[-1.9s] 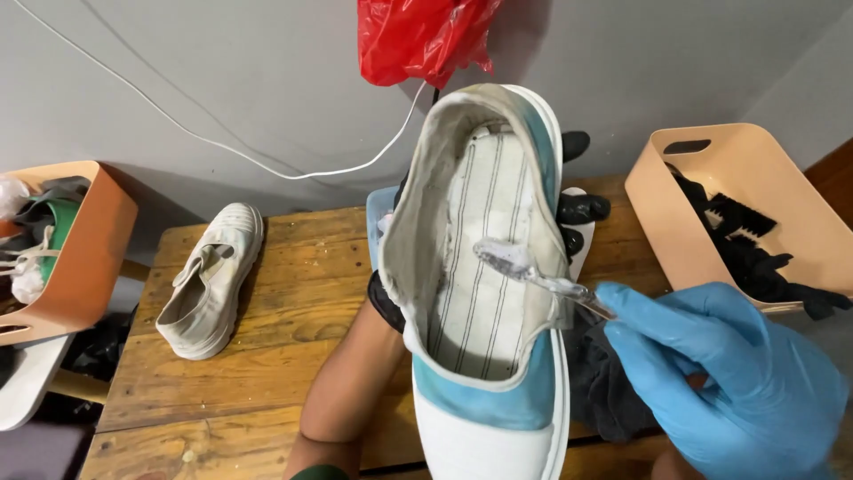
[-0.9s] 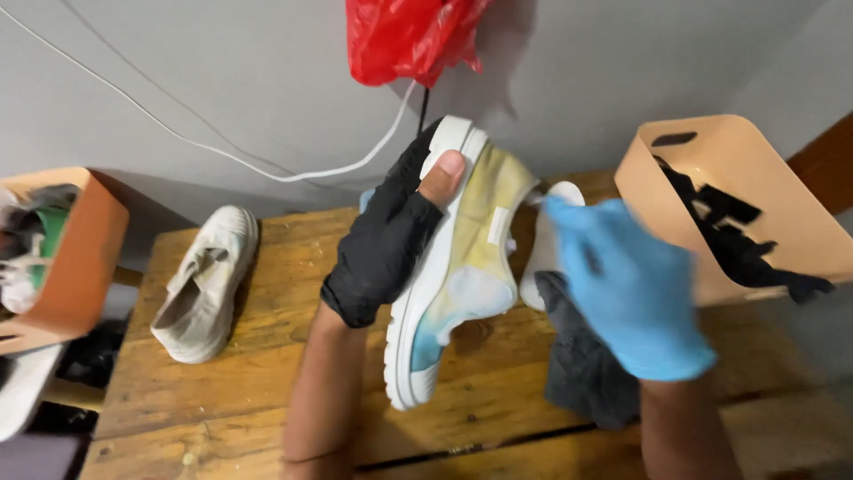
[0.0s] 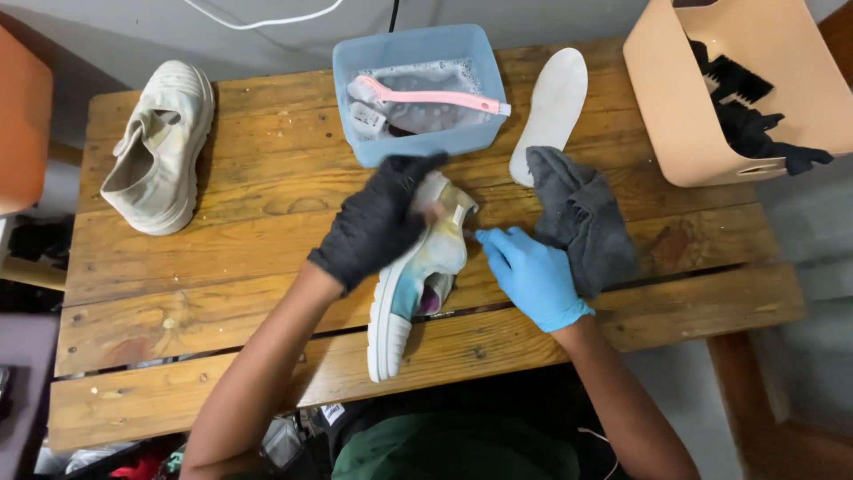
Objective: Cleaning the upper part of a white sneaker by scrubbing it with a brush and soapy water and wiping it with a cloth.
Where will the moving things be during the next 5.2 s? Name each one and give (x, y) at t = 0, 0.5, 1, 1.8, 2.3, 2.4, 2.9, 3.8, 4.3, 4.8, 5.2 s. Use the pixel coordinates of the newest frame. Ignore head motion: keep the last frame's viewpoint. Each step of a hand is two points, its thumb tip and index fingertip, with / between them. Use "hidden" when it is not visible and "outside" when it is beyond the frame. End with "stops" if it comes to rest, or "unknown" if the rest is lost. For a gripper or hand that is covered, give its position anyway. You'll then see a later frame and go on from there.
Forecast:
white sneaker with teal and yellow panels: (420, 273) (424, 269) (391, 252) (406, 242) (418, 246) (418, 243) (430, 248) (424, 235) (433, 245) (420, 241) (421, 236)
clear-handled toothbrush: (473, 236) (477, 253) (476, 251) (474, 248) (475, 262) (499, 222) (504, 225) (477, 251) (483, 245) (598, 182) (659, 113)
dark grey cloth: (584, 217) (584, 217) (584, 217) (584, 217) (584, 217) (584, 217) (584, 217) (584, 217) (584, 217) (569, 213) (613, 149)
left hand: (449, 216)/(443, 161) (458, 258)/(443, 221) (381, 208)/(385, 164) (429, 206)/(427, 194) (446, 196)/(458, 183) (444, 191)/(456, 179) (452, 190)/(462, 176) (441, 181)/(445, 184) (449, 190)/(448, 203) (414, 182)/(422, 183) (418, 180)/(426, 177)
right hand: (489, 242)/(490, 245) (506, 255)/(511, 253) (474, 102)/(470, 118) (502, 257)/(493, 247) (500, 272)/(495, 259) (507, 262)/(503, 249) (514, 256)/(506, 238) (495, 261)/(488, 252) (508, 257)/(502, 252) (552, 211)/(612, 184) (621, 134)/(675, 124)

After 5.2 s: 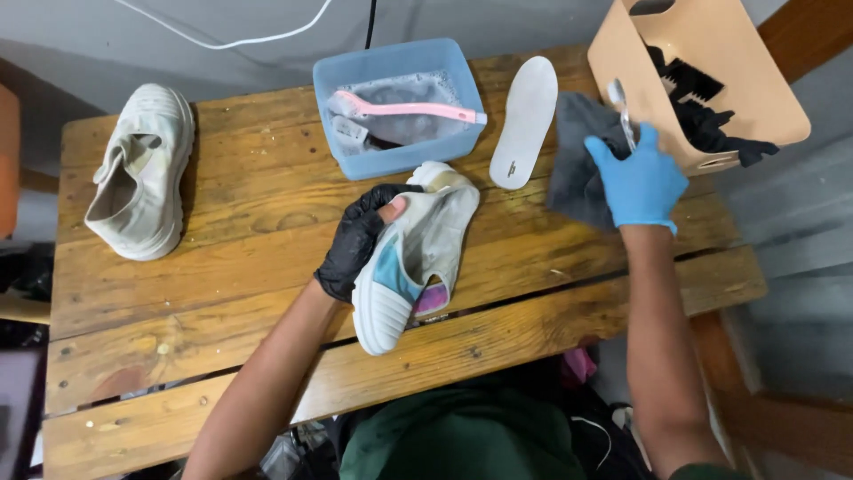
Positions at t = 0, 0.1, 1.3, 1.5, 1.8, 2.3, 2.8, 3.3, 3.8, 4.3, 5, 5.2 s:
clear-handled toothbrush: (625, 123) (584, 115) (453, 282) (457, 276) (470, 264) (486, 228) (497, 230) (499, 220) (486, 240) (488, 240) (492, 226) (483, 240)
left hand: (407, 200)/(414, 196) (412, 199)/(418, 194) (421, 194)/(425, 183) (425, 196)/(432, 184) (425, 200)/(434, 182) (430, 200)/(436, 178) (429, 196)/(431, 176) (429, 197)/(434, 184) (426, 201)/(433, 184) (426, 199)/(432, 186) (427, 207)/(437, 192) (432, 208)/(439, 192)
right hand: (592, 143)/(641, 132) (563, 142)/(598, 123) (475, 280)/(468, 271) (480, 274)/(475, 264) (487, 263)/(482, 252) (504, 239)/(499, 230) (506, 249)/(499, 242) (507, 244)/(502, 230) (495, 259)/(490, 249) (495, 258)/(498, 255) (505, 234)/(510, 236) (499, 240)/(508, 242)

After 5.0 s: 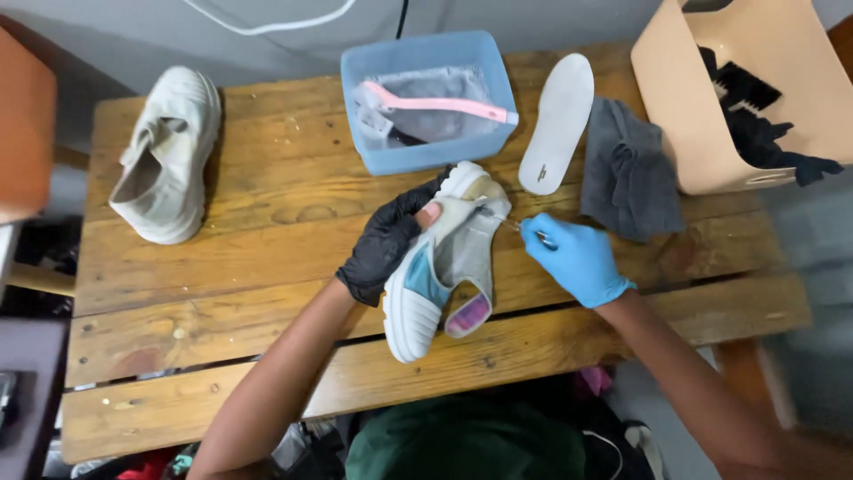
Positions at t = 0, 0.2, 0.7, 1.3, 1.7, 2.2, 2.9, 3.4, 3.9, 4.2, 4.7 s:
clear-handled toothbrush: (516, 227) (505, 241) (495, 253) (505, 249) (515, 230) (511, 225) (505, 256) (511, 248) (515, 233) (509, 237) (511, 248)
right hand: (530, 236)/(535, 239) (523, 242)/(533, 245) (519, 265)/(521, 261) (524, 271)/(535, 276) (521, 252)/(531, 254) (515, 249)/(524, 246) (516, 253)/(526, 251) (521, 247)/(531, 247) (529, 253)/(536, 250) (529, 259)/(541, 261) (521, 262)/(531, 261)

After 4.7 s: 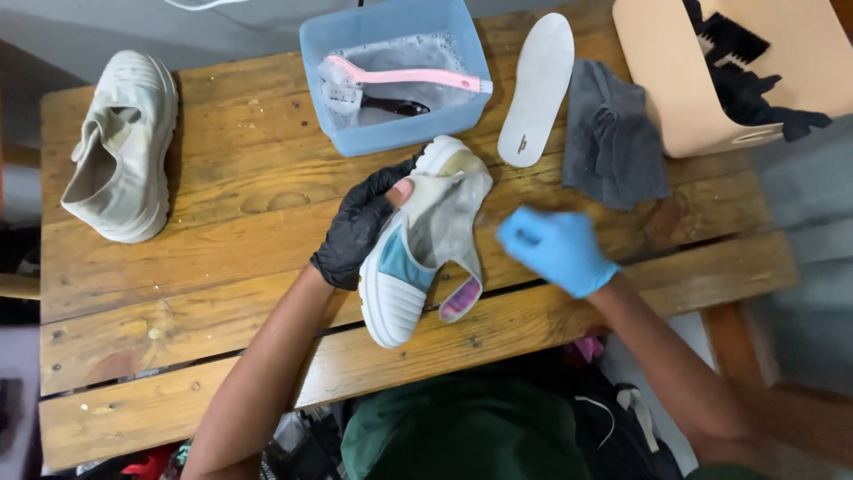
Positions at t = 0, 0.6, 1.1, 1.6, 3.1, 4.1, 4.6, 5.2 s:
clear-handled toothbrush: (496, 229) (498, 245) (506, 209) (513, 193) (488, 223) (477, 186) (477, 213) (466, 256)
left hand: (418, 184)/(425, 166) (425, 186)/(435, 172) (437, 190)/(445, 174) (442, 196)/(446, 175) (422, 169)/(437, 162) (427, 169)/(441, 167) (423, 167)/(440, 152) (412, 173)/(435, 154)
right hand: (507, 243)/(517, 242) (511, 233)/(525, 237) (524, 216)/(534, 225) (527, 210)/(537, 220) (520, 240)/(506, 220) (498, 224)/(488, 201) (501, 247)/(491, 231) (493, 251)/(485, 252)

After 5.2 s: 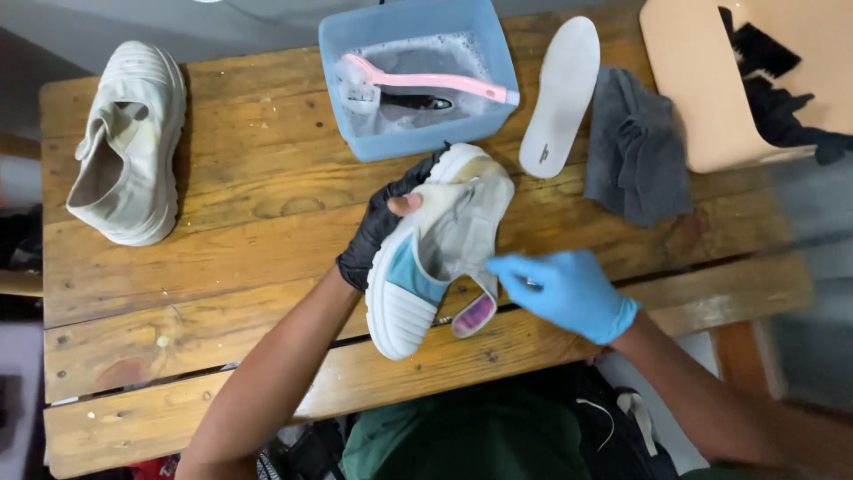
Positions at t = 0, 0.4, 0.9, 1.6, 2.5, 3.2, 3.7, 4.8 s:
white sneaker with teal and yellow panels: (433, 249) (442, 247) (433, 245) (415, 248) (464, 271) (459, 264) (459, 264) (454, 252)
clear-handled toothbrush: (485, 267) (518, 217) (463, 274) (458, 234) (526, 230) (522, 231) (521, 229) (515, 233)
left hand: (441, 187)/(463, 164) (459, 190)/(474, 167) (430, 186)/(441, 170) (421, 201)/(414, 173) (457, 191)/(463, 129) (459, 173)/(473, 104) (452, 172)/(470, 107) (456, 154)/(466, 100)
right hand: (513, 263)/(505, 264) (532, 244)/(524, 238) (494, 280)/(481, 270) (489, 257)/(475, 244) (550, 261)/(536, 243) (547, 259)/(534, 244) (547, 260)/(534, 243) (530, 262)/(528, 239)

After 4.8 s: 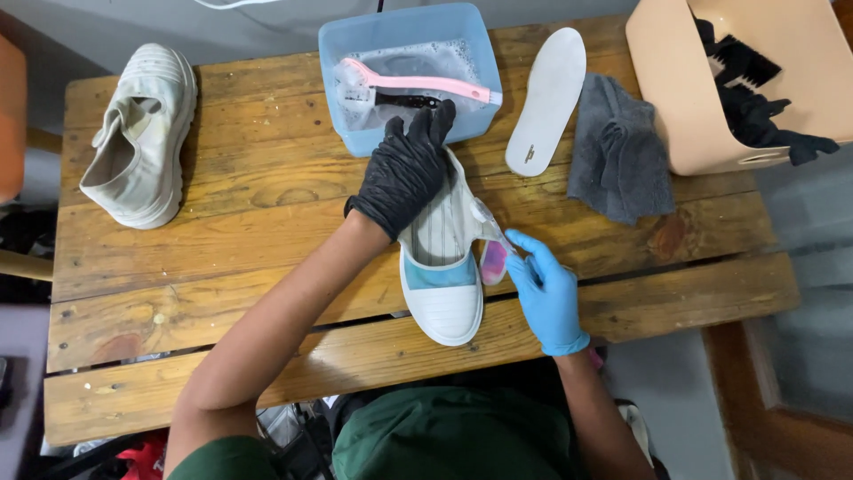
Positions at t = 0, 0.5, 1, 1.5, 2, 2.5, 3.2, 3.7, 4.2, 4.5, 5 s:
white sneaker with teal and yellow panels: (440, 249) (440, 247) (440, 247) (440, 247) (436, 249) (431, 238) (426, 245) (417, 243) (421, 246) (433, 251) (434, 248)
clear-handled toothbrush: (498, 232) (506, 231) (524, 232) (518, 230) (508, 220) (486, 259) (477, 264) (487, 261) (501, 232) (515, 216) (519, 218)
left hand: (445, 157)/(453, 105) (448, 154)/(451, 107) (460, 238)/(457, 215) (460, 236)/(452, 194) (422, 226)/(382, 215) (441, 228)/(428, 214) (448, 212)/(429, 206) (437, 205)/(425, 199) (439, 209)/(427, 202) (458, 212)/(439, 207) (452, 208)/(435, 207)
right hand: (512, 260)/(511, 238) (507, 256)/(514, 262) (515, 258)/(522, 276) (514, 258)/(522, 275) (530, 242)/(512, 232) (508, 266)/(496, 250) (510, 265)/(516, 270) (511, 259)/(517, 267) (521, 245)/(521, 251) (520, 249)/(523, 240) (531, 250)/(531, 239)

